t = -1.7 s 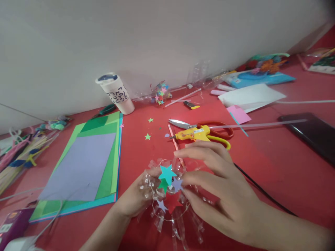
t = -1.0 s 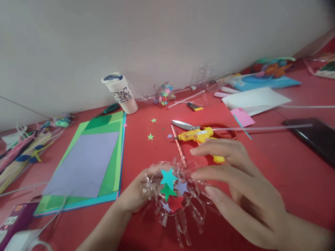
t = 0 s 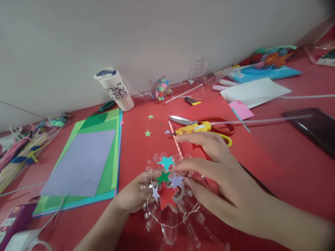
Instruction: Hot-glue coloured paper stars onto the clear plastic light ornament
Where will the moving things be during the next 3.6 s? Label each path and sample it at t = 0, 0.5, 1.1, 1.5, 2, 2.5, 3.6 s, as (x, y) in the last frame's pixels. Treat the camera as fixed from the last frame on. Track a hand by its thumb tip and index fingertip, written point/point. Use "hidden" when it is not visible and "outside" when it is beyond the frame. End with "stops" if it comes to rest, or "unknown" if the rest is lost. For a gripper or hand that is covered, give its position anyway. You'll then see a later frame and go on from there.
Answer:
clear plastic light ornament with stars: (171, 194) (176, 191) (176, 191) (176, 190) (175, 192) (175, 201) (169, 190)
left hand: (159, 196)/(161, 176) (164, 193)/(166, 182) (162, 179)/(170, 183) (166, 184)/(176, 189) (163, 197)/(163, 181) (165, 198)/(172, 184) (161, 184)/(168, 171)
right hand: (193, 174)/(178, 176) (187, 167)/(179, 166) (189, 166)/(179, 164) (186, 164)/(178, 162) (188, 168)/(180, 168) (197, 185)/(178, 168) (199, 163)/(181, 157)

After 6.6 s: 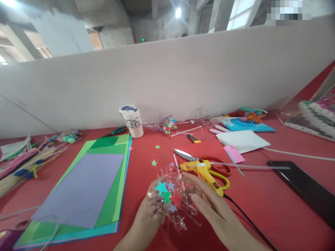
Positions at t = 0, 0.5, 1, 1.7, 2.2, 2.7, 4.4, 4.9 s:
clear plastic light ornament with stars: (170, 197) (168, 198) (170, 203) (173, 206) (175, 201) stops
yellow hot glue gun: (200, 169) (200, 169) (200, 169) (200, 169) (201, 167) (201, 169) (218, 163) (224, 163)
tiny dark green paper star: (166, 157) (166, 157) (166, 157) (166, 157) (166, 157) (166, 157) (173, 158) (195, 179)
left hand: (169, 203)/(167, 188) (167, 196)/(167, 184) (168, 210)/(168, 192) (151, 179)/(159, 184) (149, 176)/(145, 189) (153, 168)/(152, 168) (170, 156)/(170, 163) (185, 178)/(189, 185)
right hand: (192, 193)/(183, 177) (192, 191)/(184, 177) (184, 199)/(183, 184) (187, 206)/(183, 189) (204, 182)/(210, 190) (205, 176)/(214, 181) (208, 174)/(207, 178) unknown

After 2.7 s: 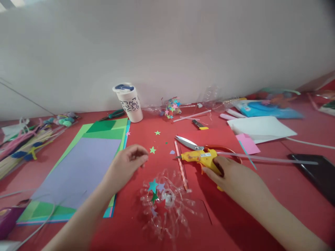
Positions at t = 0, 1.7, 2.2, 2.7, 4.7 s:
yellow hot glue gun: (205, 159) (230, 157) (239, 158) (250, 160) (240, 162)
light green paper star: (158, 132) (158, 132) (158, 132) (158, 132) (194, 165)
tiny dark green paper star: (166, 143) (172, 147) (197, 178) (170, 149) (160, 139)
left hand: (149, 157)/(148, 157) (169, 145)/(169, 152) (185, 173)/(190, 183) (166, 149)/(165, 153) (193, 164)/(189, 162)
right hand: (208, 167)/(218, 173) (215, 169)/(212, 172) unknown

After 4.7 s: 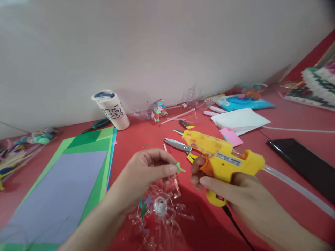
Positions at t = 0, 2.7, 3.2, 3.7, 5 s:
yellow hot glue gun: (222, 158) hidden hidden hidden (196, 163)
light green paper star: (178, 168) (161, 164) (162, 163) (162, 160) (173, 202)
left hand: (178, 168)/(174, 166) (152, 169)/(158, 180) (152, 169)/(157, 181) (153, 166)/(159, 173) (172, 201)/(166, 219)

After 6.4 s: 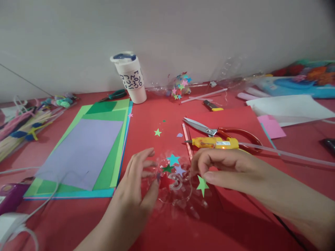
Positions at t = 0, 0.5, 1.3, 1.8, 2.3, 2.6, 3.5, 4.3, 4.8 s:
clear plastic light ornament with stars: (175, 183) (172, 182) (173, 181) (173, 179) (175, 177) (175, 176) (171, 175) stops
light green paper star: (202, 185) (188, 191) (185, 200) (186, 197) (184, 196) (181, 193) (178, 190) stops
left hand: (152, 176)/(153, 153) (172, 204)/(173, 201) (171, 193)/(179, 192) (165, 195)/(179, 194) (164, 196)/(178, 195) (166, 195)/(179, 194) (169, 198)/(177, 193) (166, 191)/(176, 195) (169, 193)/(177, 191)
right hand: (201, 172)/(210, 181) (193, 177)/(195, 186) (199, 196)/(192, 203) (199, 194)/(189, 200) (195, 192)/(190, 199) (195, 188)/(188, 195) (189, 186)/(181, 188) (188, 187)/(180, 188) (190, 189)/(189, 199)

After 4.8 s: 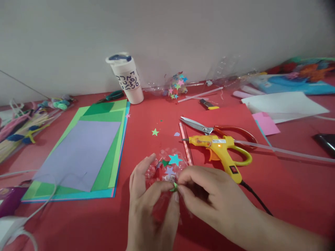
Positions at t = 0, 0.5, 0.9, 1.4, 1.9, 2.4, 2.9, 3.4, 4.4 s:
clear plastic light ornament with stars: (169, 174) (170, 178) (172, 179) (174, 181) (177, 181) (175, 179) (177, 182) (175, 181) (169, 185)
light green paper star: (174, 187) (175, 179) (178, 179) (180, 185) (181, 188) (180, 184) (180, 187) (179, 183) (178, 186)
left hand: (166, 192)/(174, 189) (156, 197)/(157, 198) (145, 184)/(150, 186) (164, 182)/(170, 180) (168, 185)/(177, 181) (167, 183)/(174, 180) (162, 181)/(175, 184) (158, 175)/(171, 183) (141, 151)/(129, 173)
right hand: (186, 187)/(185, 196) (184, 181)/(180, 187) (191, 180)/(185, 185) (197, 191)/(188, 195) (197, 189)/(187, 195) (195, 183)/(187, 185) (191, 181)/(186, 187) (192, 184)/(181, 184) (202, 165)/(199, 170)

